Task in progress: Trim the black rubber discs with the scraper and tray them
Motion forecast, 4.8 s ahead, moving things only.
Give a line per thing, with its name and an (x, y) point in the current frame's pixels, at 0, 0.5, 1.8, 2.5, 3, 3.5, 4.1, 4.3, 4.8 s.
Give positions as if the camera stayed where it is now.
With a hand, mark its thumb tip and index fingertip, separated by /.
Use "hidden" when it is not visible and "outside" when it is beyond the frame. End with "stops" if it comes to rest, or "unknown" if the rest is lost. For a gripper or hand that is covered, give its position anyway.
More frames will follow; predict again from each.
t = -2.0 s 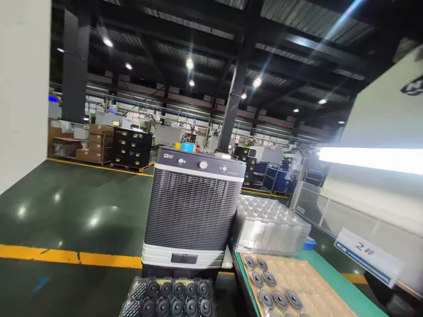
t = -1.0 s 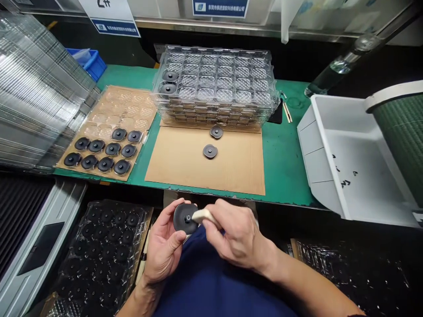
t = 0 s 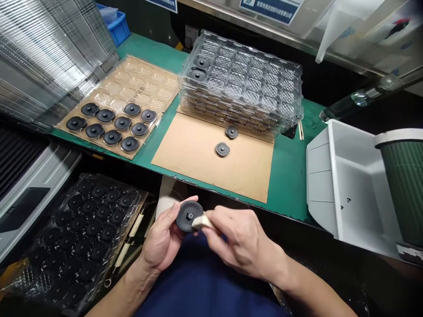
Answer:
cream scraper: (202, 222) (202, 211) (194, 202) (197, 205) (190, 199) (169, 220) (178, 217) (188, 201) (193, 200)
black rubber disc: (190, 217) (187, 216) (185, 212) (183, 209) (182, 202) (178, 205) (167, 202) (173, 202) (179, 206)
left hand: (181, 201)/(195, 198) (177, 201)/(194, 199) (174, 199)/(190, 199) (173, 196)/(187, 192) (172, 200)/(179, 185) (175, 201)/(188, 200) (155, 208)/(159, 186) (162, 205)/(169, 186) (171, 200)/(180, 189)
right hand: (207, 226)/(213, 232) (206, 218)/(209, 225) (200, 211)/(199, 208) (204, 206)/(208, 211) (194, 206)/(201, 212) (185, 216)/(181, 214) (188, 218)/(195, 228) (195, 208)/(201, 218) (199, 208)/(202, 214)

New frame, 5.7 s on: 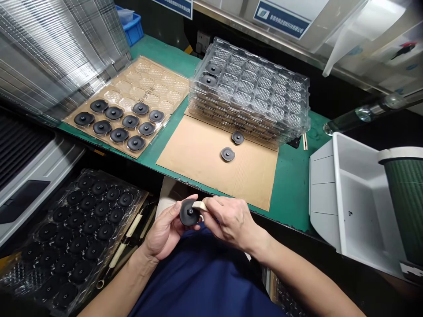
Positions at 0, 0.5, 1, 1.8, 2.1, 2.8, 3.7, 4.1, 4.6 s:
cream scraper: (199, 205) (199, 220) (199, 211) (195, 209) (195, 206) (192, 198) (210, 175) (231, 170) (230, 170)
black rubber disc: (190, 212) (188, 213) (189, 217) (186, 201) (182, 199) (183, 209) (187, 209) (190, 214) (194, 209)
left hand: (183, 202)/(196, 197) (184, 200)/(194, 197) (186, 202)/(199, 205) (185, 209)/(181, 186) (177, 205)/(175, 183) (171, 204)/(182, 189) (176, 207)/(186, 186) (195, 199)/(199, 197) (195, 197)/(199, 196)
right hand: (205, 212)/(211, 217) (205, 221)/(209, 225) (203, 216)/(208, 220) (200, 212)/(209, 222) (201, 209)/(209, 219) (198, 209)/(204, 216) (214, 179)/(219, 184) (233, 174)/(235, 179) (232, 173)/(234, 178)

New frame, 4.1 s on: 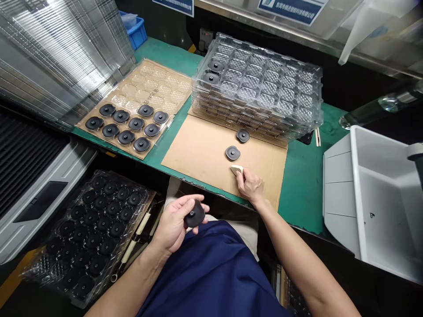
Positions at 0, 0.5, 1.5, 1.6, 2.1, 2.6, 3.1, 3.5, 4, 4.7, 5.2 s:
cream scraper: (236, 169) (235, 169) (237, 171) (240, 172) (236, 171) (234, 170) (233, 167) (234, 166) (231, 191) (229, 210) (229, 206)
black rubber disc: (194, 214) (197, 209) (194, 212) (196, 210) (151, 175) (125, 100) (130, 104) stops
black rubber disc: (232, 153) (232, 153) (232, 153) (232, 153) (232, 153) (232, 153) (232, 153) (229, 153) (221, 193) (211, 206) (209, 212)
left hand: (198, 199)/(202, 198) (199, 198)/(203, 196) (182, 225)/(185, 222) (186, 217)/(192, 213) (136, 175)/(140, 169) (122, 94)/(118, 92) (171, 111)/(175, 109) (227, 160)/(240, 146) (222, 202)/(223, 178) (205, 204)/(209, 188) (205, 197)/(213, 195)
right hand: (238, 173)/(240, 178) (237, 172)/(239, 178) (239, 174)/(242, 180) (239, 175)/(243, 182) (235, 175)/(239, 180) (235, 173)/(236, 177) (236, 170)/(235, 175) (236, 170)/(236, 174) (234, 189)/(227, 194) (234, 217)/(239, 227) (234, 214)/(239, 223)

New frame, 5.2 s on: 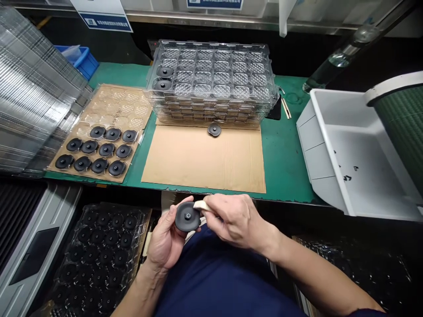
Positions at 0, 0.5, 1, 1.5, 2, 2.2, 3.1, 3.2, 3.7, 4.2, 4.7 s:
cream scraper: (202, 205) (195, 212) (199, 205) (197, 211) (197, 206) (197, 205) (184, 211) (175, 225) (184, 209) (192, 200) (193, 203)
black rubber disc: (188, 217) (193, 224) (188, 212) (186, 209) (183, 210) (190, 216) (187, 221) (184, 209) (170, 205) (177, 209) (179, 208)
left hand: (176, 204)/(190, 199) (184, 205)/(198, 211) (177, 200)/(193, 196) (171, 200)/(185, 193) (171, 198)/(184, 193) (180, 201)/(195, 203) (179, 201)/(196, 202) (177, 204)/(195, 205) (163, 217)/(160, 193) (164, 211)/(173, 191) (167, 208)/(176, 192)
right hand: (207, 212)/(215, 219) (203, 219)/(206, 219) (204, 215)/(208, 217) (202, 217)/(209, 222) (202, 211)/(209, 216) (202, 212)/(208, 215) (193, 214)/(194, 211) (187, 220)/(186, 216) (190, 213)/(200, 220) (197, 211)/(208, 219) (199, 213)/(209, 220)

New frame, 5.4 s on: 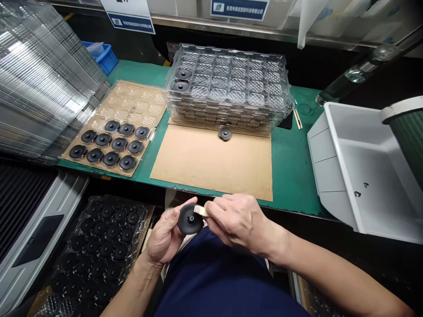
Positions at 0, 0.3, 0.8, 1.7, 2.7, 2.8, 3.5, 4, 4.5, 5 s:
cream scraper: (201, 210) (194, 217) (192, 211) (225, 170) (237, 161) stops
black rubber disc: (191, 219) (191, 228) (188, 203) (181, 206) (209, 82) (192, 57) (190, 55) (190, 55) (190, 55) (182, 58)
left hand: (180, 207)/(192, 200) (186, 208)/(198, 215) (187, 218)/(178, 190) (169, 214)/(173, 188) (211, 71)/(203, 73) (194, 44)/(189, 46) (190, 36)/(187, 36) (225, 121)/(222, 122) (206, 66)/(202, 67) (189, 55)/(187, 49)
right hand: (207, 216)/(213, 220) (206, 221)/(206, 219) (199, 213)/(209, 222) (227, 172)/(232, 178) (241, 165)/(238, 170) stops

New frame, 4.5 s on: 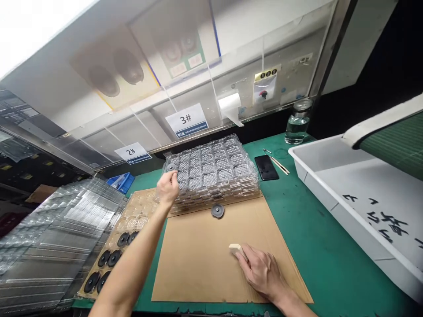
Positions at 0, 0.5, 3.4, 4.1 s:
black rubber disc: (217, 211) (217, 211) (217, 211) (219, 225)
left hand: (180, 175)/(179, 174) (174, 164)/(172, 161) (174, 166)/(175, 163) (226, 231)/(224, 224)

